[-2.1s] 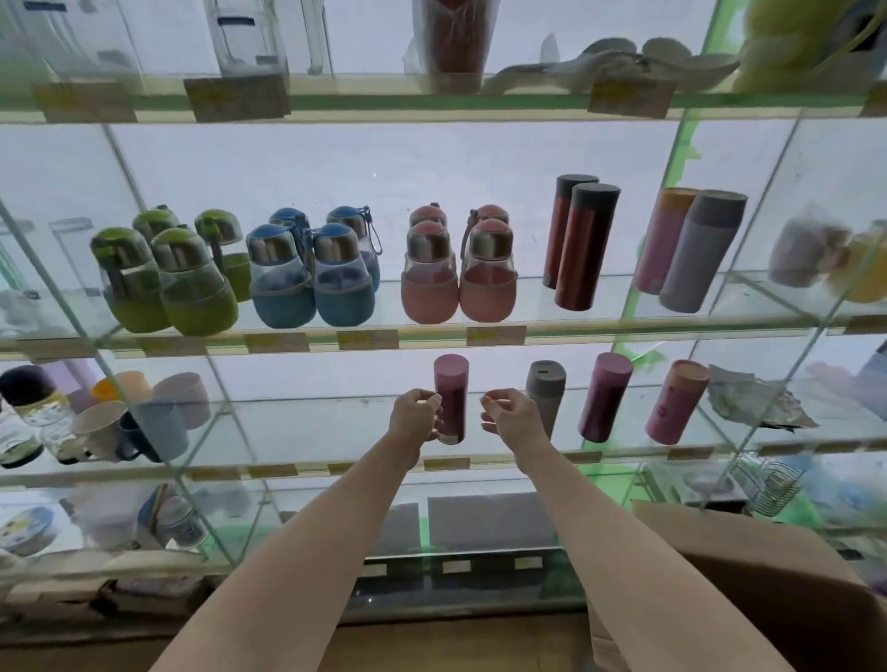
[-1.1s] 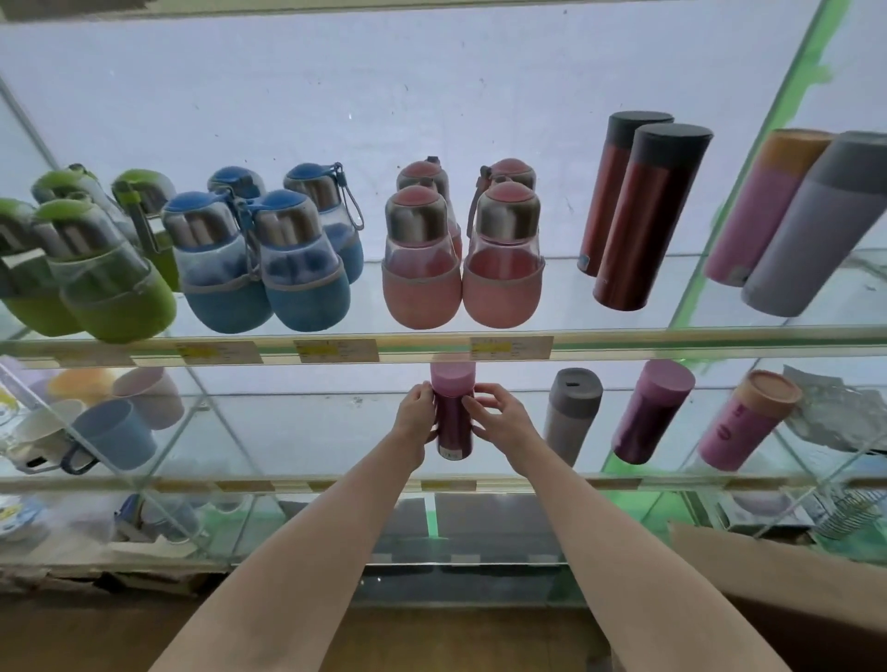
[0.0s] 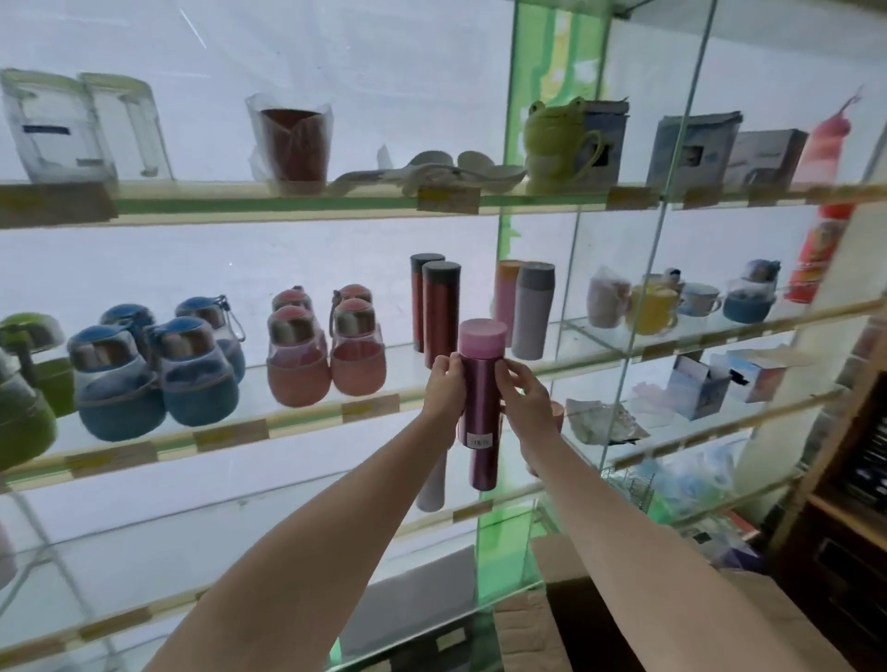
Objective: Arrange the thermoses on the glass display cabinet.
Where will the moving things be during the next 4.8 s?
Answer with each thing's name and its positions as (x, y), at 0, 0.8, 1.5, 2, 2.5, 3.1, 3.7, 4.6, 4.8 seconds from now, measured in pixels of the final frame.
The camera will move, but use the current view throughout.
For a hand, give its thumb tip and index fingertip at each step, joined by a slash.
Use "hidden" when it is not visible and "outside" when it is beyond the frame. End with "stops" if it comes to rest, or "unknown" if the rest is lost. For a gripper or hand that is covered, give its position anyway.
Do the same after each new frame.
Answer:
purple thermos with pink lid: (481, 384) (492, 320) (492, 317) (495, 316) (490, 316) (501, 314) (508, 313) (530, 305) (537, 305)
gray thermos: (532, 310) (532, 310) (532, 310) (532, 310) (532, 310) (532, 310) (540, 310) (559, 302) (561, 298)
left hand: (455, 357)/(464, 372) (475, 301)/(492, 313) (499, 324)/(486, 316) (498, 328)/(481, 314) (495, 326)/(476, 312) (507, 321)/(488, 312) (514, 319)/(496, 310) (538, 314)/(519, 303) (544, 315)/(525, 304)
right hand: (495, 363)/(492, 362) (506, 307)/(494, 308) (509, 325)/(503, 316) (509, 330)/(509, 321) (511, 332)/(510, 327) (528, 323)/(551, 315) (531, 328)/(551, 312) (554, 322)/(569, 305) (551, 318)/(567, 303)

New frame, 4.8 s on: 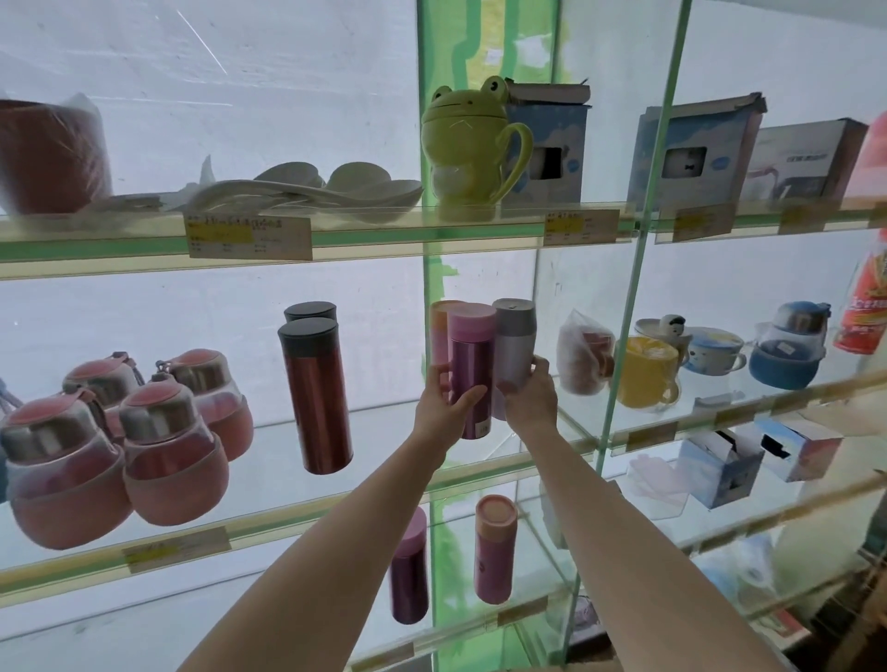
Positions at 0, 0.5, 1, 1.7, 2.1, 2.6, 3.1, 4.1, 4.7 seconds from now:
purple thermos with pink lid: (471, 371) (482, 369) (470, 367) (456, 370) (465, 370) (464, 370) (401, 373) (397, 358) (396, 360)
pink thermos with orange lid: (441, 346) (441, 346) (441, 346) (441, 346) (441, 346) (441, 346) (441, 346) (453, 356) (456, 355)
left hand: (481, 387)/(458, 368) (491, 387)/(471, 368) (484, 383)/(462, 367) (467, 386)/(441, 366) (478, 386)/(453, 360) (478, 385)/(451, 359) (421, 385)/(387, 367) (407, 376)/(373, 351) (409, 381)/(375, 361)
right hand: (499, 386)/(524, 363) (500, 379)/(525, 354) (500, 374)/(526, 353) (500, 373)/(526, 352) (500, 369)/(523, 352) (502, 381)/(525, 380) (466, 389)/(477, 386) (451, 383)/(471, 363) (453, 383)/(473, 370)

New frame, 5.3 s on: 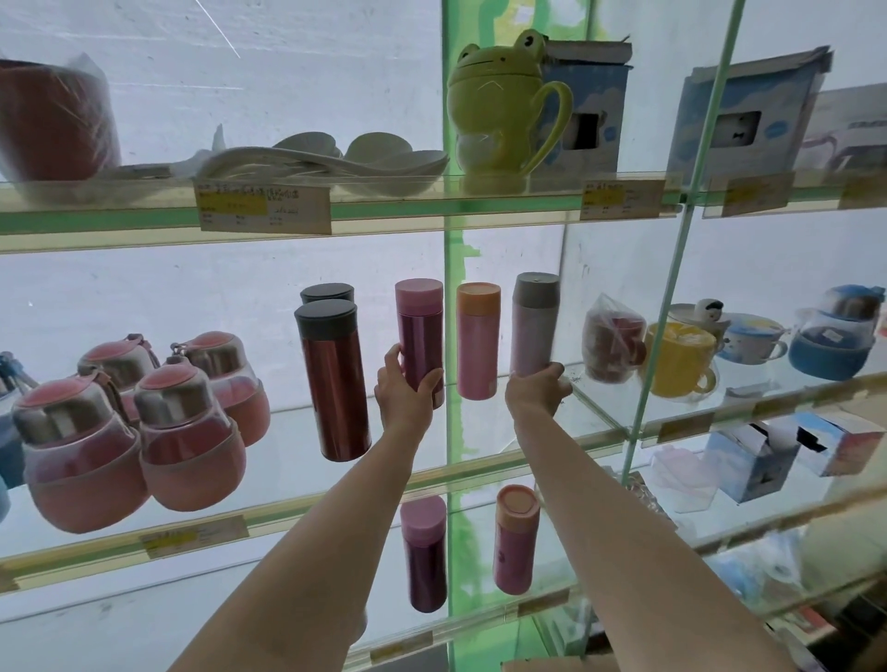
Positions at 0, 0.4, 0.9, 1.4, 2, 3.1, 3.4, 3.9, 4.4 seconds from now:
left hand: (436, 370)/(402, 345) (434, 369)/(401, 344) (430, 371)/(400, 341) (432, 368)/(402, 343) (427, 390)/(404, 384) (283, 388)/(297, 390) (295, 374)/(327, 371) (288, 369)/(339, 368) (282, 373)/(330, 370)
right hand: (518, 377)/(544, 370) (520, 378)/(545, 367) (510, 385)/(553, 361) (516, 385)/(554, 362) (485, 393)/(483, 380) (364, 365)/(342, 382) (371, 351)/(337, 372) (353, 357)/(309, 375) (347, 354)/(307, 371)

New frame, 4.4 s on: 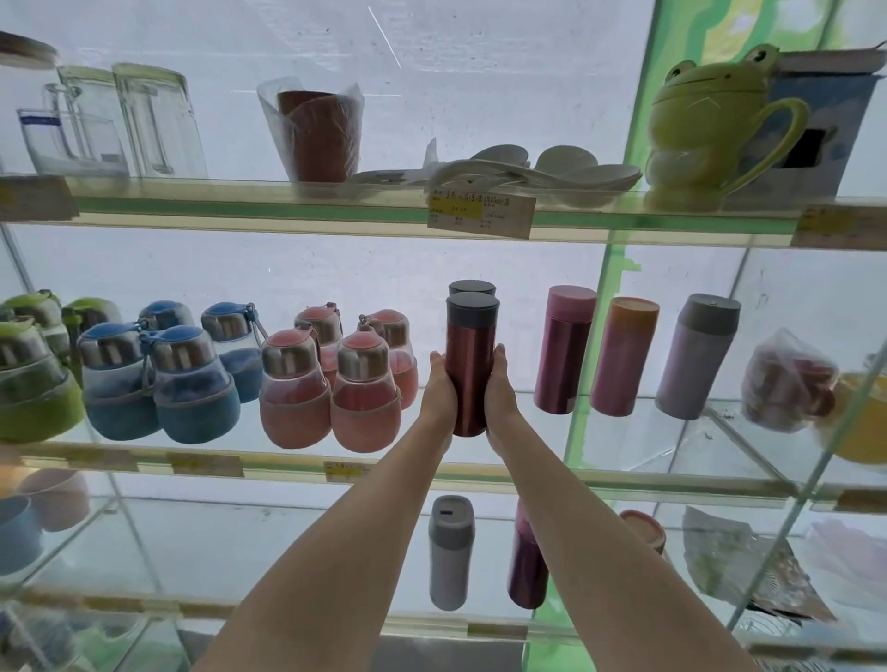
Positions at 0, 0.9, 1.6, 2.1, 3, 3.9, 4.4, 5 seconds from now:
purple thermos with pink lid: (564, 349) (564, 349) (564, 349) (545, 349) stops
left hand: (437, 353)/(477, 359) (456, 402)/(470, 409) (538, 378)/(537, 373) (531, 371)/(527, 361) (533, 384)/(544, 389) (609, 381)/(615, 381) (598, 388)/(601, 394) (473, 501)/(485, 501)
right hand: (495, 347)/(456, 355) (514, 364)/(495, 386) (594, 368)/(580, 379) (560, 374)/(541, 370) (573, 384)/(564, 393) (639, 392)/(625, 387) (624, 384)/(618, 387) (529, 497)/(525, 496)

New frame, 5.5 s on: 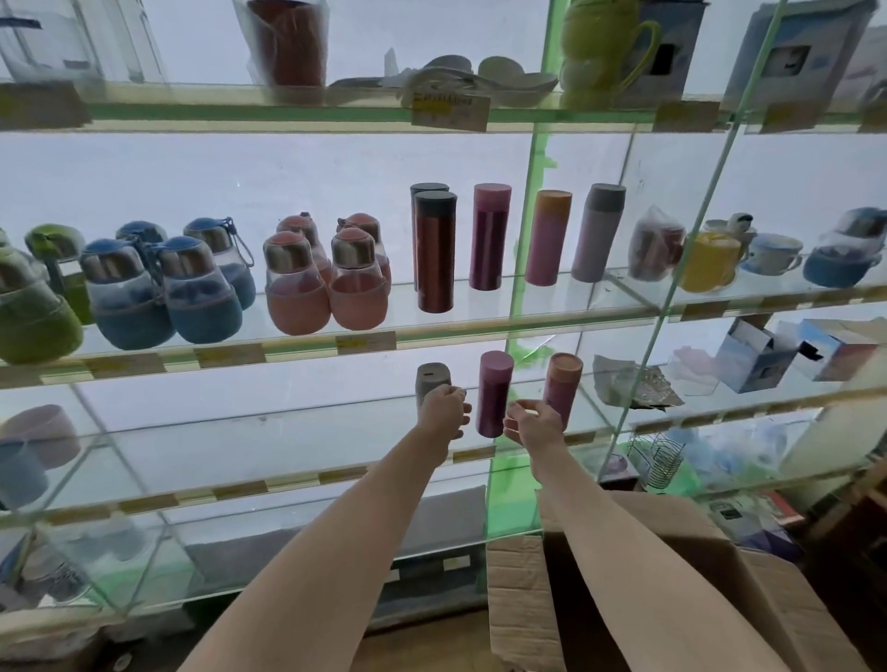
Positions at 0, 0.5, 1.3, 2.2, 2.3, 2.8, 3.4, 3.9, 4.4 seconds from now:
purple thermos with pink lid: (493, 394) (493, 394) (503, 398) (520, 281) (521, 257) (508, 255) stops
left hand: (458, 394)/(468, 396) (476, 370)/(480, 379) (488, 373)/(501, 388) (500, 238)/(507, 269) (503, 212)/(507, 242) (485, 218)/(494, 240) (482, 223)/(486, 234) (494, 224)/(493, 235) (483, 239)/(485, 248)
right hand: (510, 407)/(511, 407) (518, 378)/(511, 388) (518, 376)/(505, 385) (548, 234)/(523, 259) (548, 209)/(523, 237) (523, 210)/(507, 266) (513, 230)/(494, 256) (526, 229)/(499, 245) (517, 264)/(513, 270)

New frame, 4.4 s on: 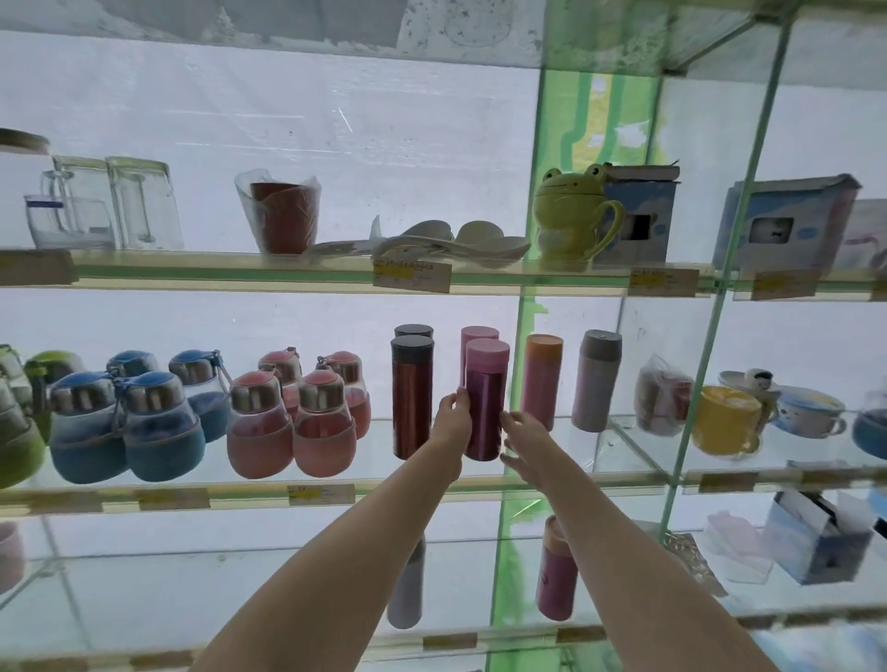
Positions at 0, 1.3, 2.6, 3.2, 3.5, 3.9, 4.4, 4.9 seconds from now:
gray thermos: (407, 585) (407, 585) (425, 606) (582, 528) (634, 432) (630, 400) (613, 399) (616, 395)
left hand: (459, 388)/(466, 394) (370, 576)/(381, 582) (374, 544)/(385, 561) (525, 448)/(535, 468) (578, 384)/(587, 405) (599, 377)/(611, 398) (580, 382)/(597, 403) (558, 395)/(574, 420)
right hand: (499, 414)/(498, 418) (434, 595)/(431, 595) (404, 614)/(435, 576) (548, 498)/(600, 471) (614, 402)/(654, 398) (612, 384)/(642, 369) (616, 435)/(625, 427) (615, 427)/(630, 424)

